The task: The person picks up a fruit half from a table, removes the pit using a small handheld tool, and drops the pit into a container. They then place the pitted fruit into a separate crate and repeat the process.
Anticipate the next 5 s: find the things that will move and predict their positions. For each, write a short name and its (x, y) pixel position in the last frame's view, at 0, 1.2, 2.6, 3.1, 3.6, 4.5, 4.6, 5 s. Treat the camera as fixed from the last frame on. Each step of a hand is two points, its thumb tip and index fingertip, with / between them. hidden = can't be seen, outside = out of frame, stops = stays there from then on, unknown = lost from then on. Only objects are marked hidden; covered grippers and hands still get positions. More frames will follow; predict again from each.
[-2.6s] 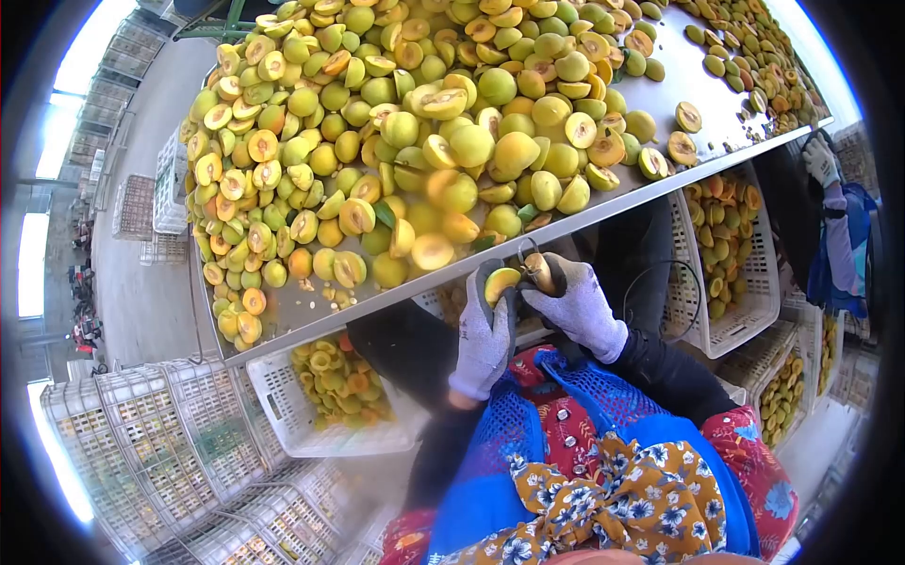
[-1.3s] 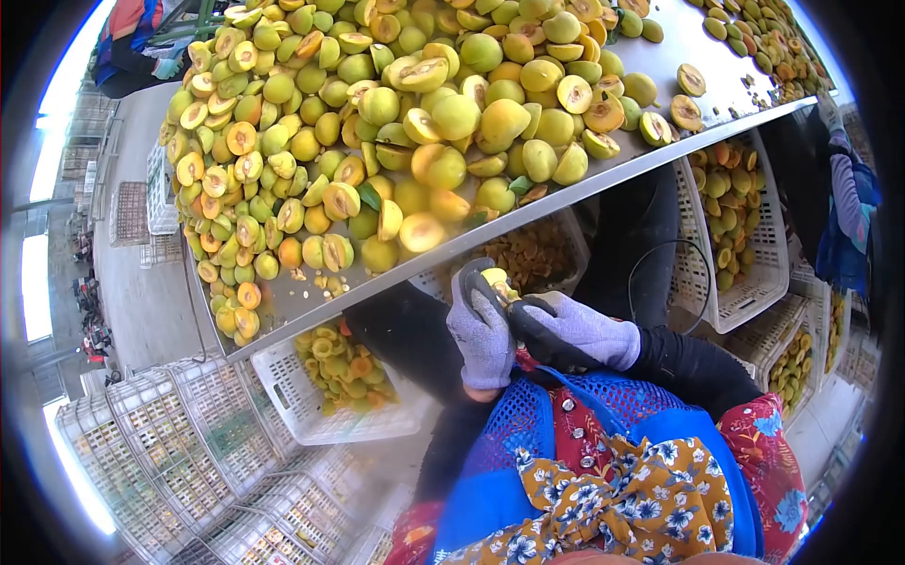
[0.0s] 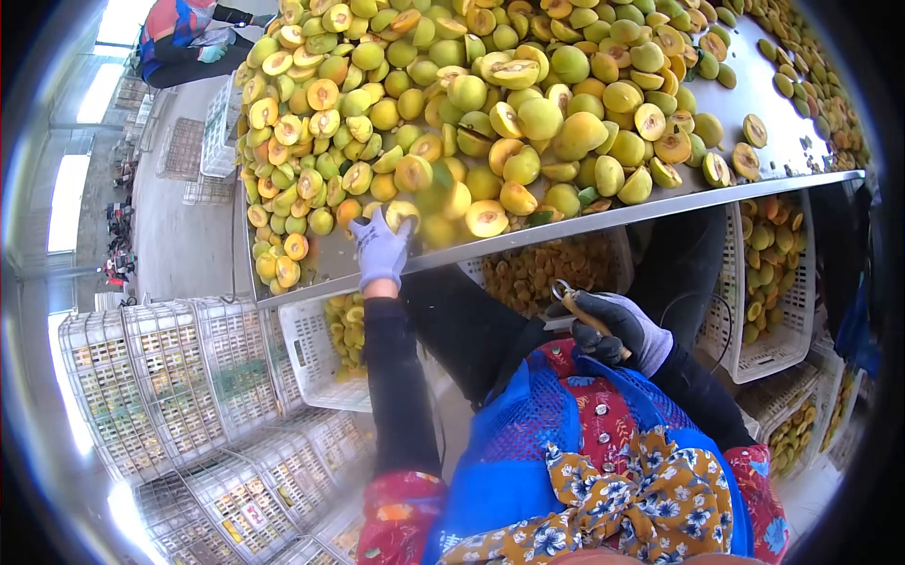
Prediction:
wooden-handled loop pitting tool: (580, 311) (589, 288) (590, 315) (595, 320) (622, 298) (586, 286) (577, 291) (576, 296)
yellow-green peach half: (402, 218) (558, 278) (575, 282) (586, 288) (542, 301) hidden hidden hidden
yellow peach half: (486, 219) (486, 219) (486, 219) (486, 219) (486, 219) (517, 247) (524, 260) (553, 278)
left hand: (402, 222)/(369, 210) (561, 276)/(553, 253) (557, 274)/(565, 266) (562, 274)/(583, 269) (518, 290)/(521, 278) (505, 234)/(512, 221) (501, 243)/(524, 230) (531, 258)/(548, 253)
right hand: (585, 294)/(563, 316) (585, 309)/(601, 294) (591, 298)/(590, 333) (597, 303)/(603, 335) (630, 284)/(622, 320) (587, 313)/(594, 298) (579, 317)/(592, 298) (573, 317)/(589, 305)

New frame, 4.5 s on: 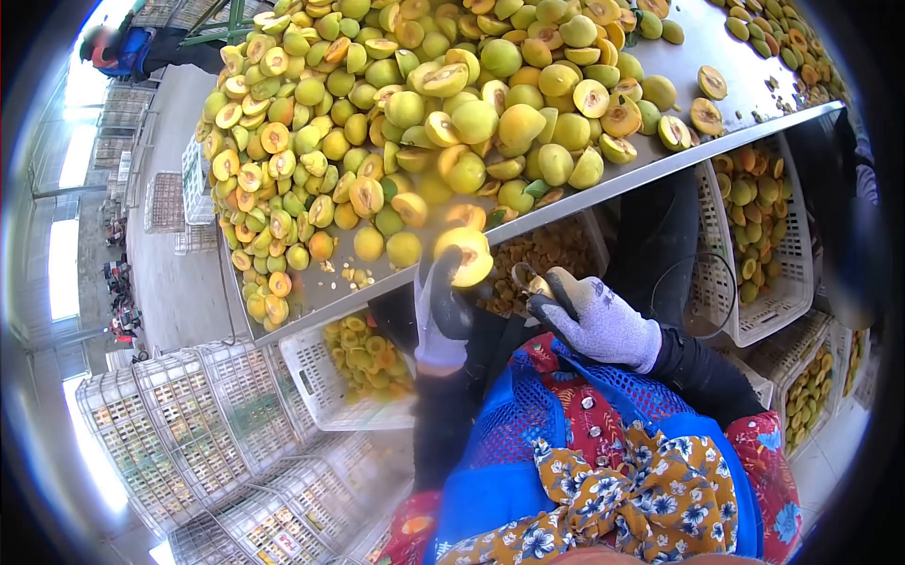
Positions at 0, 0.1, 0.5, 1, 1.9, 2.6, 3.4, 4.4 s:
wooden-handled loop pitting tool: (537, 284) (528, 291) (531, 296) (543, 304) (555, 311) (547, 308) (543, 284) (529, 296)
yellow peach half: (464, 257) (474, 268) (505, 280) (519, 273) (537, 281) hidden hidden hidden
yellow-green peach half: (404, 250) (404, 250) (404, 250) (404, 250) (404, 250) (404, 250) (473, 272) (504, 286)
left hand: (447, 247)/(457, 231) (446, 256)/(470, 238) (475, 266)/(496, 257) (502, 266)/(508, 253) (512, 266)/(532, 260) (375, 284)/(348, 285) (427, 258)/(473, 248) (470, 276)/(496, 256)
right hand: (541, 311)/(549, 295) (533, 317)/(546, 295) (529, 317)/(547, 301) (543, 284)/(554, 320) (555, 293)/(555, 324) (547, 291)/(525, 303) (542, 305)/(538, 297) (530, 317)/(542, 301)

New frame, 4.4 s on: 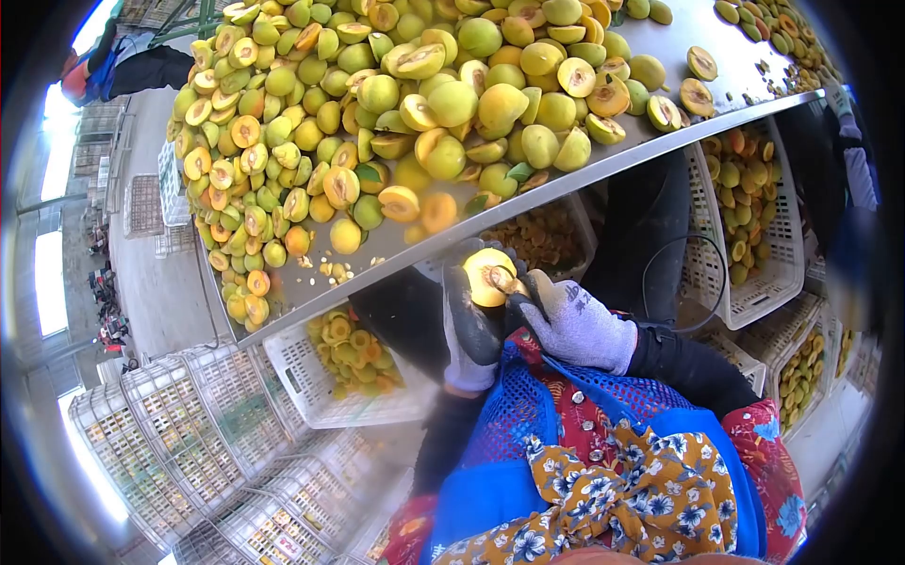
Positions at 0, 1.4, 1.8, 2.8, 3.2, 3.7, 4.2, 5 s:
wooden-handled loop pitting tool: (516, 287) (519, 306) (519, 313) (533, 277) (538, 263) (519, 279) (539, 299) (543, 291)
yellow-green peach half: (489, 277) (494, 298) (503, 298) hidden hidden hidden hidden hidden
orange-yellow peach half: (438, 212) (438, 212) (438, 212) (438, 212) (456, 195) (495, 268) (517, 265) hidden
left hand: (452, 269)/(480, 246) (521, 297)/(489, 267) (477, 280)/(499, 275) (377, 269)/(364, 268) (458, 198)/(429, 182) (483, 253)/(498, 244) (480, 249)/(521, 242) (411, 202)/(385, 176)
right hand: (518, 309)/(530, 292) (523, 327)/(542, 306) (520, 337)/(535, 325) (536, 286)/(537, 310) (541, 282)/(543, 279) (524, 303)/(538, 287) (535, 278)/(539, 310) (542, 276)/(530, 307)

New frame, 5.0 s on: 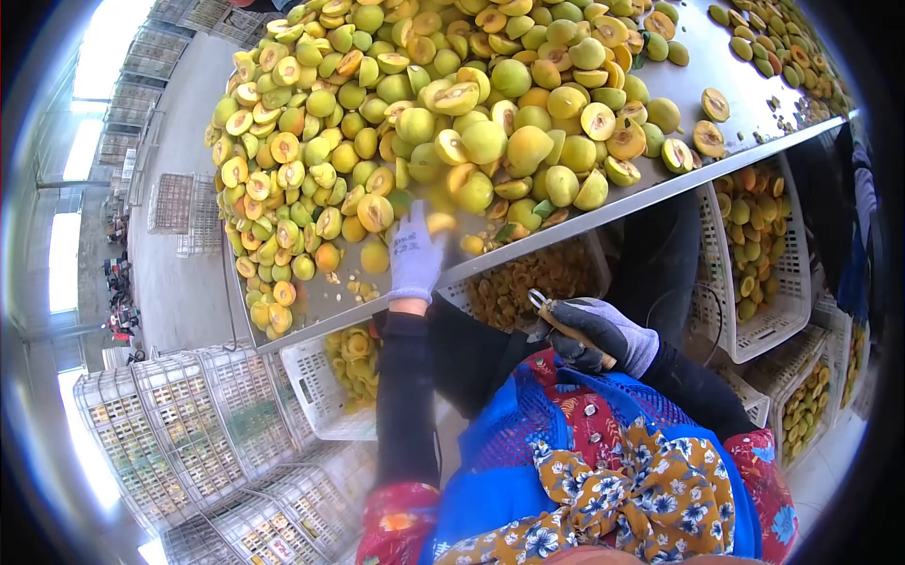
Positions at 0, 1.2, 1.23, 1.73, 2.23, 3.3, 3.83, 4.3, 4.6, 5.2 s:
wooden-handled loop pitting tool: (557, 319) (537, 310) (537, 310) (560, 324) (565, 335) (568, 329) (531, 311) (520, 317) (527, 327) (553, 342)
yellow peach half: (438, 223) (527, 290) (527, 291) (546, 295) (556, 302) (368, 336) hidden hidden hidden hidden
yellow peach half: (375, 257) (375, 257) (375, 257) (375, 257) (375, 257) (375, 257) (401, 270) (500, 314) (513, 317) (537, 312)
left hand: (440, 231)/(418, 205) (500, 284)/(510, 274) (501, 283)/(511, 273) (521, 281)/(535, 284) (533, 286)/(543, 285) (379, 330)/(354, 327) (391, 278)/(398, 256) (528, 314)/(500, 287) (503, 298)/(513, 295) (513, 294)/(538, 293)
right hand: (557, 306)/(545, 333) (538, 325)/(542, 330) (538, 325)/(543, 330) (559, 305)/(561, 343) (564, 316)/(567, 348) (570, 304)/(557, 336) (538, 332)/(543, 324) (522, 342)/(540, 322) (527, 354)/(533, 336) (550, 319)/(552, 353)

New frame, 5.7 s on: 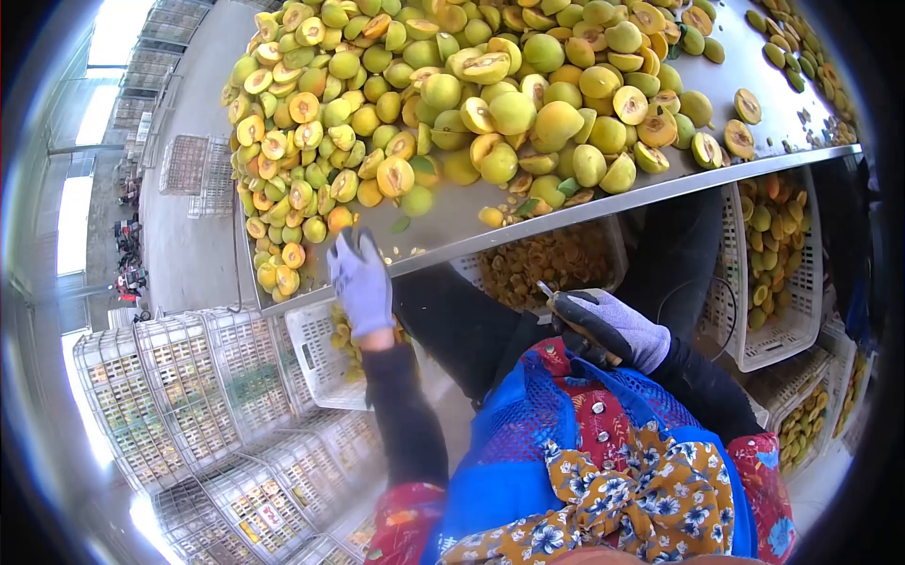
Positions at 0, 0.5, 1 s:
wooden-handled loop pitting tool: (560, 305) (538, 276) (544, 285)
yellow peach half: (394, 177) (461, 228) (525, 275)
left hand: (369, 236)/(341, 230) (461, 219)/(462, 207) (506, 261)/(515, 249)
right hand: (564, 301)/(564, 331) (544, 298)/(553, 290) (540, 301)/(548, 304)

